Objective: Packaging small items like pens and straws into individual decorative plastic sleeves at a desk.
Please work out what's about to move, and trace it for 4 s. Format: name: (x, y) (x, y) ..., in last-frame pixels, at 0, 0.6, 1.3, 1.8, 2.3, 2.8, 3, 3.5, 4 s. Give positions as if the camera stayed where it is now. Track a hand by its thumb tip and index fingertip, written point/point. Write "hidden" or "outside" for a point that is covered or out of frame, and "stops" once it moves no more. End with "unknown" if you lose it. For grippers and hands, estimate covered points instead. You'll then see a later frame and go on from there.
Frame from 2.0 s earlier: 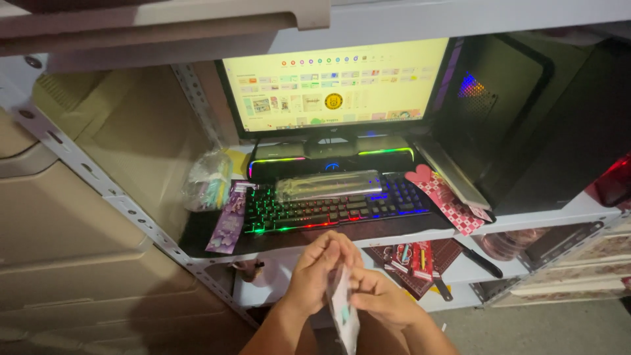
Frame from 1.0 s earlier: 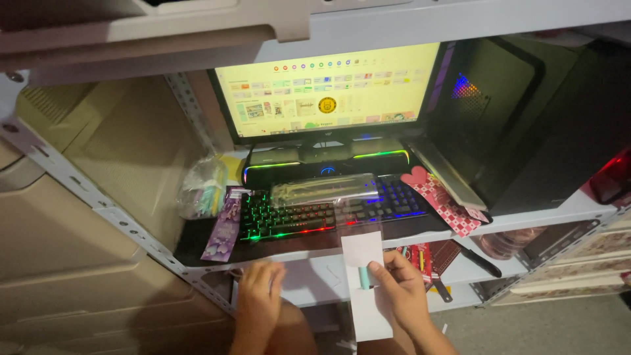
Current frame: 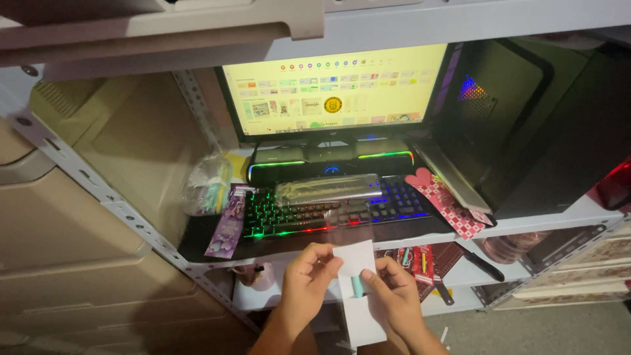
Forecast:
clear sleeve with purple card and teal pen: (360, 292) (346, 295) (353, 302) (354, 304) (358, 300) (365, 296) stops
left hand: (339, 263)/(340, 253) (343, 262)/(343, 262) (340, 263)/(341, 257) (338, 258)/(344, 257) (336, 258)/(346, 261) (335, 252)/(350, 256) (357, 268)/(354, 253) (359, 266)/(355, 252) (356, 264)/(351, 249)
right hand: (366, 272)/(367, 274) (367, 262)/(367, 259) (371, 257)/(373, 254) (379, 254)/(376, 254) (385, 252)/(382, 256) (390, 250)/(384, 255) (392, 249)/(386, 253) (407, 252)/(395, 236) (367, 267)/(367, 246)

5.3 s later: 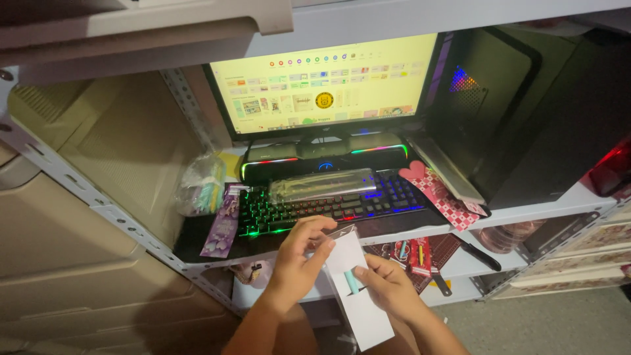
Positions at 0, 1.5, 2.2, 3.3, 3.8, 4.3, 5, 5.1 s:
clear sleeve with purple card and teal pen: (356, 288) (347, 274) (428, 262) (418, 255) stops
light purple Valentine card with heart balloons: (222, 227) (222, 227) (222, 227) (219, 226) (224, 229) (191, 230) (338, 300) (347, 289)
left hand: (330, 242)/(335, 228) (327, 240)/(338, 233) (310, 326)/(317, 333) (219, 254)/(204, 233) (216, 249)/(203, 231) (184, 250)/(184, 232) (203, 222)/(203, 212) (199, 210)/(203, 208)
right hand: (357, 270)/(348, 274) (351, 310)/(355, 292) (433, 282)/(428, 275) (421, 283)/(422, 275) (384, 302)/(378, 298) (358, 301)/(351, 298) (339, 297)/(333, 286) (351, 289)/(343, 279)

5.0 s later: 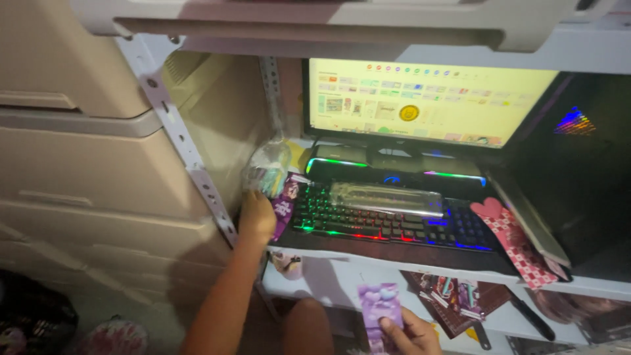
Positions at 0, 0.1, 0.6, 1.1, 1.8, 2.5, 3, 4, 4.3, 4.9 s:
light purple Valentine card with heart balloons: (383, 323) (392, 314) (386, 316) (392, 320) (390, 319) (392, 321) (396, 327) (394, 330) (388, 332) (394, 313)
mint green pen: hidden hidden hidden hidden hidden (288, 197) (365, 265) (369, 271) (378, 273) (412, 260)
left hand: (260, 207)/(261, 197) (258, 195)/(261, 193) (277, 188)/(268, 178) (269, 184)/(273, 187) (281, 198)/(263, 186) (264, 196)/(263, 188) (344, 243)/(347, 239) (352, 243)/(359, 243) (370, 246)/(375, 239) (393, 319)/(388, 259)
right hand: (383, 321)/(376, 306) (395, 315)/(387, 302) (390, 314)/(382, 301) (396, 318)/(387, 306) (394, 312)/(384, 304) (396, 309)/(386, 305) (400, 315)/(389, 306) (396, 319)/(383, 312) (389, 311)/(379, 302) (405, 296)/(404, 282)

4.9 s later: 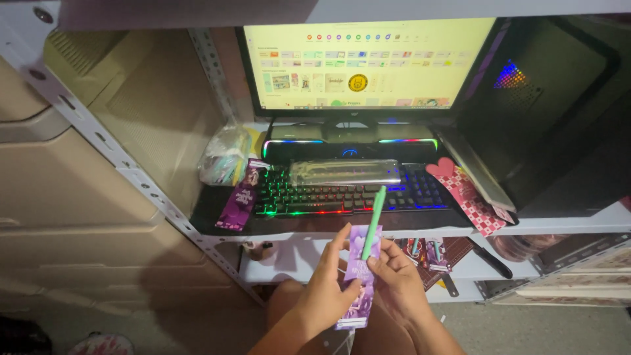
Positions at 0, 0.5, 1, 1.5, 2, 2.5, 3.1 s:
mint green pen: (374, 224) (385, 229) (397, 232) (392, 236) (377, 255) (376, 249) (372, 249)
left hand: (359, 282)/(349, 226) (358, 285)/(353, 236) (356, 282)/(366, 253) (360, 286)/(369, 254) (362, 289)/(372, 251) (365, 286)/(370, 247) (364, 285)/(364, 244)
right hand: (369, 259)/(368, 246) (372, 260)/(373, 242) (381, 234)/(378, 211) (409, 208)/(398, 195) (385, 221)/(369, 211) (375, 224)/(385, 216) (388, 226)/(377, 218)

